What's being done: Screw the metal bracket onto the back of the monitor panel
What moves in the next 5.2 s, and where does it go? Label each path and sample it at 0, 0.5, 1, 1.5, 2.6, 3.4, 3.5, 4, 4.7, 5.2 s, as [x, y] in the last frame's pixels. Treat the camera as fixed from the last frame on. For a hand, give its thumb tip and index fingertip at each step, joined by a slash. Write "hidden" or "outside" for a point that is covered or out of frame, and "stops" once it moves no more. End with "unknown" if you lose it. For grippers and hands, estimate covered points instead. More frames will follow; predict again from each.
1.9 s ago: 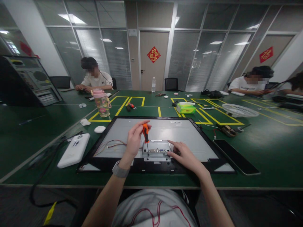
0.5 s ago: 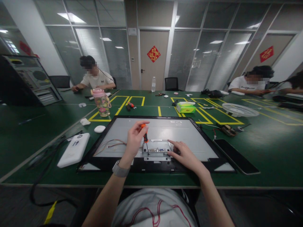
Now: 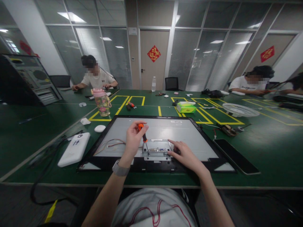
orange and black screwdriver: [144, 136] [144, 136] [146, 137] [146, 137] [148, 136] [146, 138] [146, 138] [148, 136] [156, 137] [156, 137]
left hand: [147, 126]/[146, 123] [142, 123]/[147, 119] [142, 123]/[148, 122] [146, 125]/[149, 123] [146, 126]/[150, 121] [150, 128]/[149, 125] [148, 127]/[148, 122] [149, 127]/[150, 118] [155, 129]/[152, 125] [157, 131]/[154, 126]

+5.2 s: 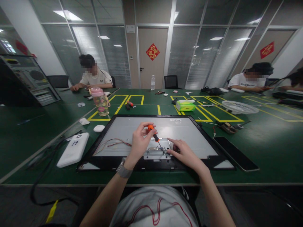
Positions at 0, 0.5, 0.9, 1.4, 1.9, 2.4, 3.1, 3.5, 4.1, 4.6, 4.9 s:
orange and black screwdriver: [155, 136] [157, 138] [172, 134] [166, 138] [164, 136] [163, 136] stops
left hand: [155, 130]/[153, 125] [157, 131]/[156, 126] [178, 136]/[180, 136] [170, 128]/[176, 128] [166, 125]/[170, 125] [165, 125]/[169, 124] [163, 123]/[168, 123] [162, 121]/[168, 121] [162, 122]/[165, 122] [160, 121]/[165, 120] [163, 124]/[166, 121]

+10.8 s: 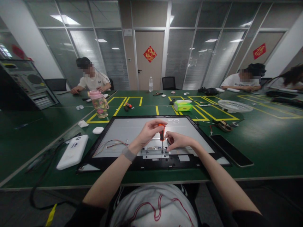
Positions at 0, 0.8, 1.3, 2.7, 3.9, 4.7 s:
left hand: [164, 128]/[166, 124] [160, 122]/[164, 123] [163, 124]/[166, 120] [165, 127]/[165, 124] [160, 120]/[165, 121] [165, 126]/[167, 124]

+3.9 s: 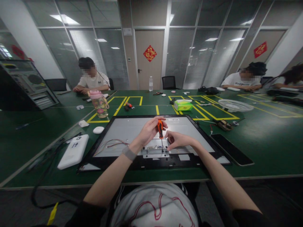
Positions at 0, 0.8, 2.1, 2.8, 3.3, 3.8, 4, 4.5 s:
left hand: [160, 120]/[165, 120] [165, 126]/[167, 123] [160, 120]/[165, 120] [162, 122]/[165, 123] [161, 121]/[166, 121] [162, 122]/[166, 123] [164, 123]/[167, 123] [166, 127]/[168, 124]

